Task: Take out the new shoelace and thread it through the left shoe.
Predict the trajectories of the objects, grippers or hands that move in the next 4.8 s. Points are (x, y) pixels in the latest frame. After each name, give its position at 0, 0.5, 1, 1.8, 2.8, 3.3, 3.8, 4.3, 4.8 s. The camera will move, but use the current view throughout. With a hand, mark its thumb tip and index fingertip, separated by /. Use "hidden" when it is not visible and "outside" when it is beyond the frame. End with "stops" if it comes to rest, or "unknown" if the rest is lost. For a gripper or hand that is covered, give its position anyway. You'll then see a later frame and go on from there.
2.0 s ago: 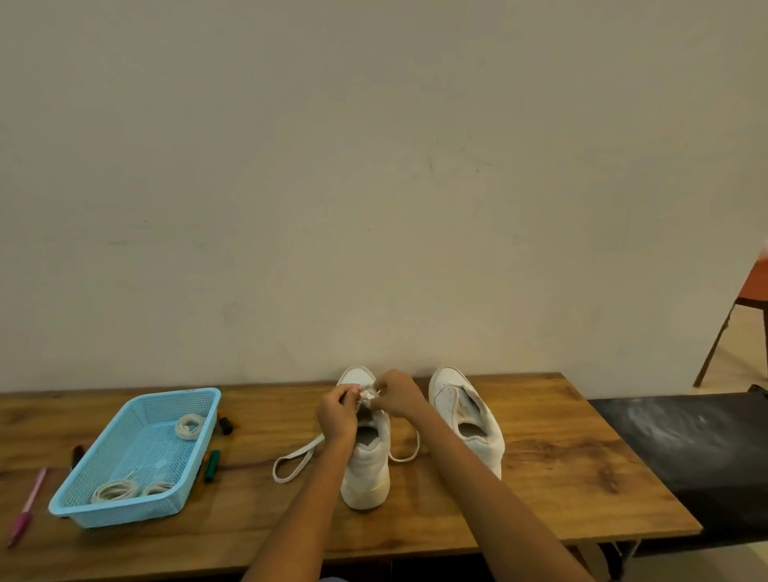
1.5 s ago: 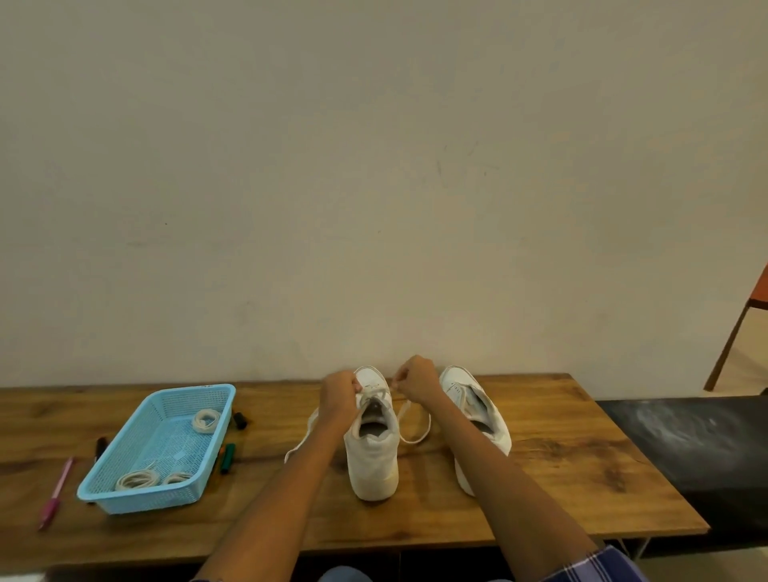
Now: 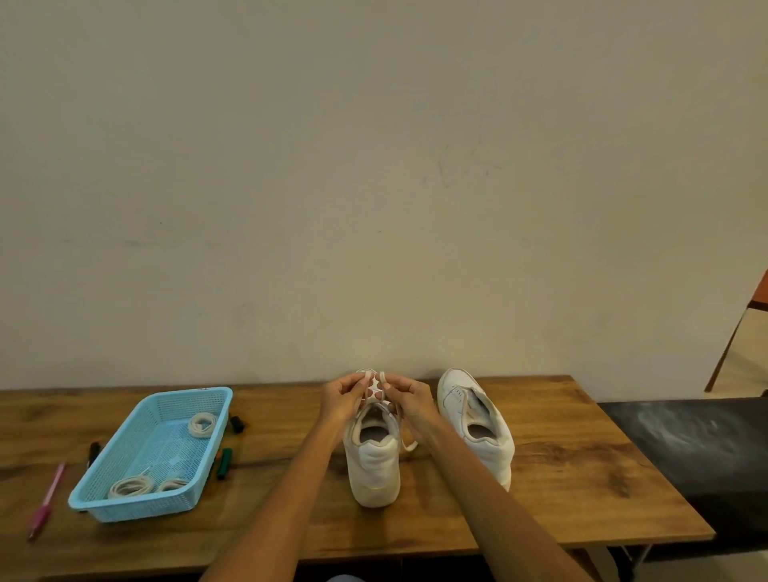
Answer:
white shoelace: (374, 391) (369, 387) (370, 392) (376, 397) (374, 402) stops
left hand: (367, 382)/(369, 377) (374, 386)/(369, 380) (370, 389)/(369, 387) (374, 386)/(372, 389) (370, 399)/(365, 407) (353, 409)/(355, 415) (358, 405)/(356, 407) (353, 406)/(354, 412) (351, 427)/(347, 437)
right hand: (382, 387)/(375, 380) (373, 389)/(366, 384) (372, 379)/(369, 383) (380, 392)/(380, 398) (377, 390)/(380, 390) (389, 408)/(393, 411) (382, 405)/(388, 410) (393, 412)/(397, 416) (395, 443)/(394, 429)

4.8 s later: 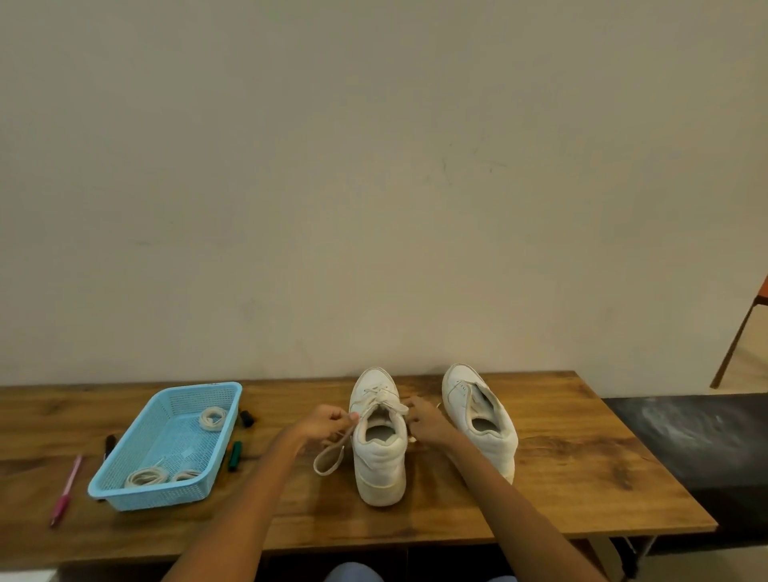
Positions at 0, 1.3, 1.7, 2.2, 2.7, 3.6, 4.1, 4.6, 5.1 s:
white shoelace: (378, 401) (378, 395) (379, 383) (381, 378) (378, 376) (382, 382) (383, 382) (381, 394) (378, 398)
left hand: (358, 419)/(354, 430) (370, 362)/(376, 368) (375, 352)/(383, 361) (377, 358)/(384, 360) (385, 367)/(379, 364) (383, 379)/(378, 375) (380, 375)/(375, 379) (380, 389)/(376, 393) (345, 406)/(352, 405)
right hand: (401, 435)/(399, 422) (406, 379)/(406, 386) (399, 358)/(386, 362) (388, 364)/(378, 356) (384, 375)/(379, 367) (380, 391)/(379, 385) (378, 387)/(386, 385) (382, 382)/(387, 379) (424, 388)/(422, 393)

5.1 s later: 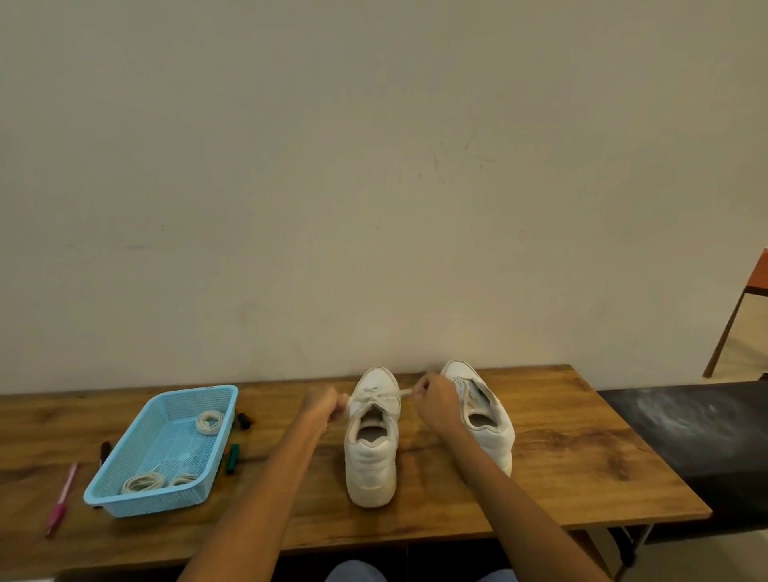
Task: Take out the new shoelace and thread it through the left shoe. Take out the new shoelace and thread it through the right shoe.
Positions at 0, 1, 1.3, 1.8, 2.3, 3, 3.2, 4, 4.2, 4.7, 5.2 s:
white shoelace: (210, 422) (210, 422) (210, 422) (210, 422) (210, 422) (210, 422) (209, 418) (203, 401) (201, 396) (385, 301) (419, 390)
left hand: (342, 406)/(349, 405) (355, 395)/(360, 398) (361, 394)/(354, 409) (368, 413)/(362, 425) (367, 404)/(359, 414) (299, 401)/(296, 421) (221, 418)/(230, 423) (150, 418)/(153, 406) (138, 413)/(144, 402) (310, 377)/(312, 375) (403, 415)/(380, 381)
right hand: (421, 386)/(418, 391) (411, 389)/(413, 383) (406, 389)/(415, 388) (382, 428)/(397, 416) (388, 417)/(401, 403) (350, 389)/(349, 374) (285, 409)/(283, 395) (207, 428)/(207, 432) (203, 396)/(197, 395) (380, 305)/(382, 300) (449, 313)/(434, 295)

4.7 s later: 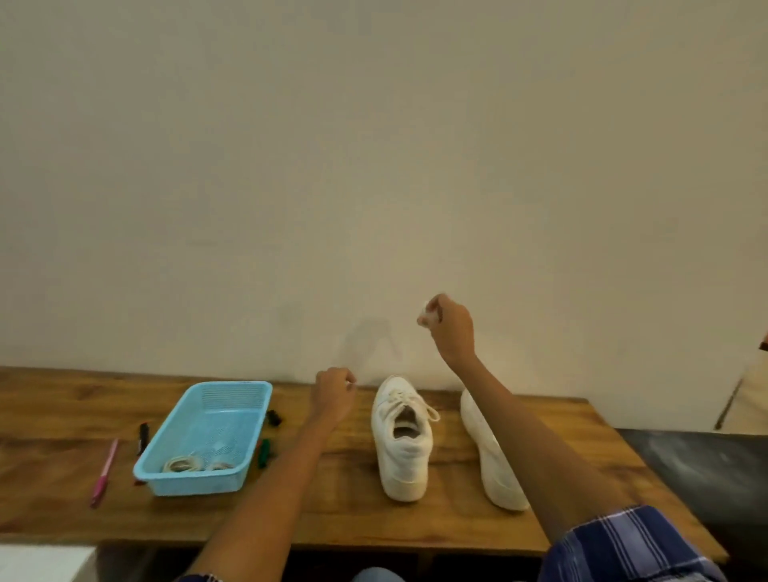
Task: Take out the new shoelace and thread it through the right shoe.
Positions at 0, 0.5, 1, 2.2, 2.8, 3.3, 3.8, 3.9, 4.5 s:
white sneaker (left foot): (402, 438) (402, 440) (387, 432) stops
white sneaker (right foot): (494, 456) (494, 456) (494, 456) (494, 456) (494, 456) (494, 456) (494, 456) (494, 456) (506, 467)
white shoelace: (428, 317) (452, 405) (453, 415) (460, 406) (452, 402) (434, 417) (444, 436) (438, 439) (442, 465)
left hand: (350, 381)/(351, 380) (433, 428)/(411, 393) (469, 370)/(456, 376) (472, 340)/(468, 342) (474, 378)/(464, 342) (437, 354)/(442, 358) (478, 378)/(478, 379) (461, 378)/(462, 385) (460, 414)/(462, 418)
right hand: (424, 320)/(426, 316) (488, 335)/(474, 316) (473, 342)/(463, 332) (486, 353)/(486, 358) (509, 323)/(507, 335) (511, 349)/(516, 364) (486, 370)/(488, 373) (490, 371)/(493, 380) (486, 427)/(488, 433)

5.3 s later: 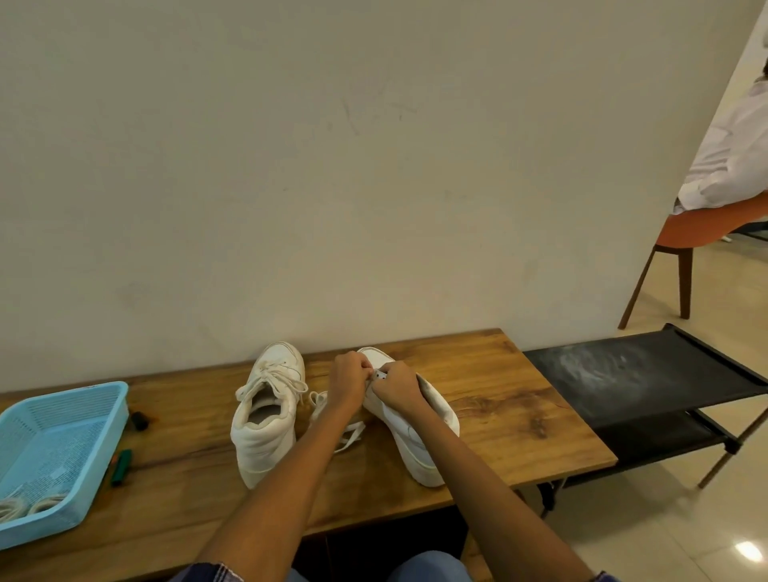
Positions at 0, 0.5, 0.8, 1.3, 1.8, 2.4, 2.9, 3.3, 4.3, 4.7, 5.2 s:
white shoelace: (343, 426) (335, 415) (328, 407) (344, 424) (344, 424) (343, 424) (344, 423) (346, 424) (339, 414) (335, 412) (333, 412)
left hand: (368, 372)/(370, 374) (388, 354)/(367, 357) (396, 367)/(387, 361) (378, 372)/(377, 368) (381, 374)/(385, 356) (382, 371)/(378, 357) (386, 370)/(383, 355) (383, 370)/(386, 361) (395, 340)/(400, 346) (390, 354)/(396, 365) (388, 356)/(393, 355)
right hand: (377, 380)/(377, 383) (396, 365)/(399, 365) (405, 367)/(402, 363) (406, 362)/(398, 360) (391, 366)/(388, 363) (378, 366)/(384, 364) (387, 362)/(389, 357) (419, 341)/(415, 343) (413, 355)/(409, 363) (416, 363)/(406, 361) (419, 365)/(405, 361)

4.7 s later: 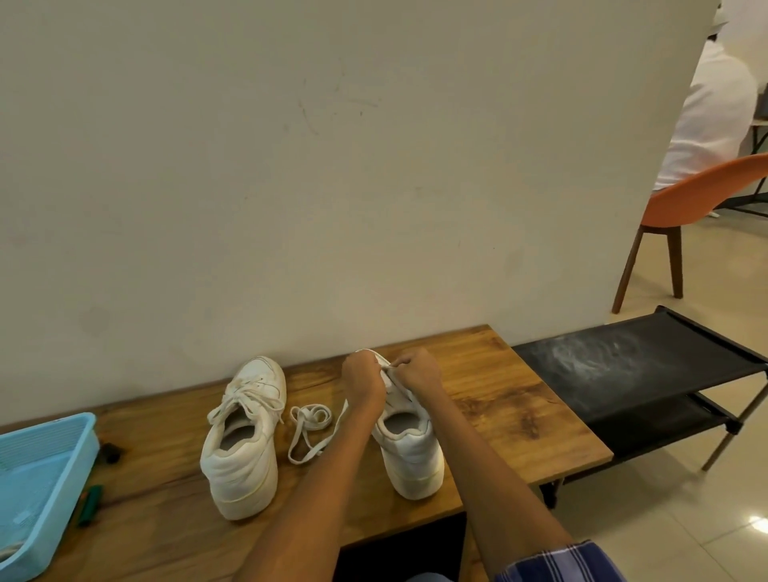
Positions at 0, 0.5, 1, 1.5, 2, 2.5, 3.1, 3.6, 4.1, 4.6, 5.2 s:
white shoelace: (316, 428) (313, 428) (314, 429) (316, 428) (319, 426) (318, 425) (318, 425) (323, 415) (331, 414) (318, 415) (334, 321)
left hand: (371, 362)/(377, 373) (368, 365)/(374, 362) (366, 364)/(375, 366) (376, 361)/(378, 362) (371, 373)/(381, 364) (366, 373)/(374, 367) (368, 376)/(378, 376) (365, 377)/(381, 377) (363, 375)/(378, 378) (349, 371)/(335, 390) (304, 241)/(315, 233)
right hand: (398, 370)/(388, 367) (402, 371)/(388, 367) (393, 369)/(387, 366) (392, 358)/(400, 372) (422, 318)/(415, 329) (499, 330)/(487, 333) (386, 365)/(394, 372) (409, 336)/(412, 337) (460, 332)/(458, 340) (375, 374)/(396, 385) (401, 293)/(392, 291)

